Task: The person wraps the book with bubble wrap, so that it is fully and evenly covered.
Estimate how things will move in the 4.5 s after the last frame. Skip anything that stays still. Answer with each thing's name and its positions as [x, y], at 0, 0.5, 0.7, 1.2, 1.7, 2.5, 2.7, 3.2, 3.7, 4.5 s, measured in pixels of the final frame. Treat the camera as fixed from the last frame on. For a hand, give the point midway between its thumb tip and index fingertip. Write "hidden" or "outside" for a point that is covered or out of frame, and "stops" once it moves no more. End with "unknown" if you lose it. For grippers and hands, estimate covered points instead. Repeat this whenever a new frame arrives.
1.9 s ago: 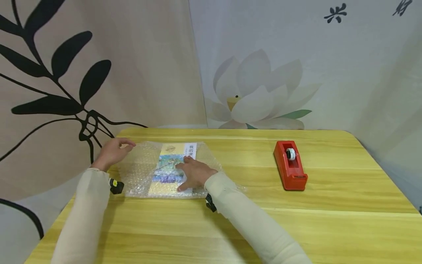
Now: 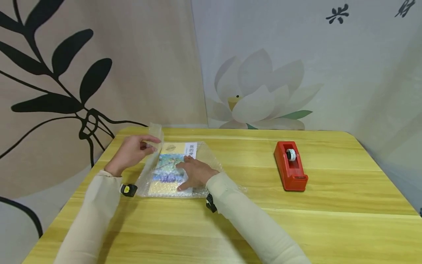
clear bubble wrap sheet: [179, 169] [184, 169] [185, 170] [186, 169] stops
left hand: [154, 146] [168, 151] [172, 152] [178, 157] [183, 153] [176, 167] stops

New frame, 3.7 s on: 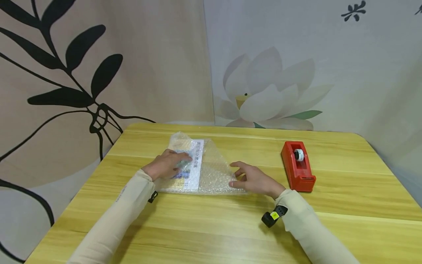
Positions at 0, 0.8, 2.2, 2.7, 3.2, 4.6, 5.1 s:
clear bubble wrap sheet: [195, 168] [194, 168] [183, 164] [182, 164] stops
left hand: [182, 165] [182, 165] [181, 167] [179, 163] [181, 162] [173, 173] [173, 174]
right hand: [226, 174] [223, 179] [179, 173] [175, 177] [172, 177] [191, 173] [219, 176]

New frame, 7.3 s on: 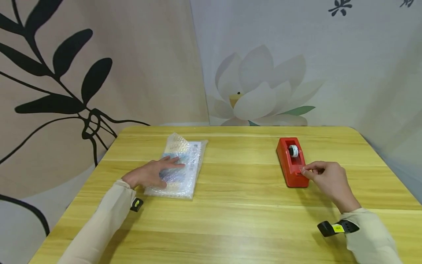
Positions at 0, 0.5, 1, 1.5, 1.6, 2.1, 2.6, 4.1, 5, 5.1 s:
piece of clear tape: hidden [301, 155] [298, 143] [298, 143] [297, 140] [296, 136] [296, 131] [303, 171] [302, 173] [301, 182]
right hand: [298, 171] [299, 157] [295, 140] [296, 139] [295, 136] [293, 131] [293, 125] [302, 178] [301, 178] [297, 182]

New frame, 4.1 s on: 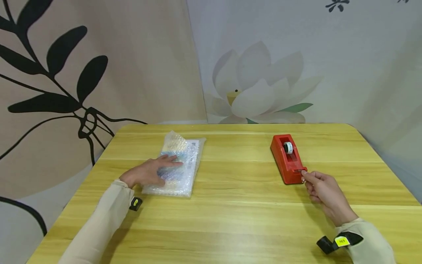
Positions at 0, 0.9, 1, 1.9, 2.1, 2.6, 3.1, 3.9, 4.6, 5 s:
piece of clear tape: [301, 169] [300, 171] [299, 179] [245, 177] [233, 172] [209, 174] [194, 167] [186, 160] [181, 160] [179, 159]
right hand: [300, 176] [299, 175] [295, 180] [246, 175] [232, 175] [209, 175] [193, 167] [183, 158] [182, 158] [180, 160]

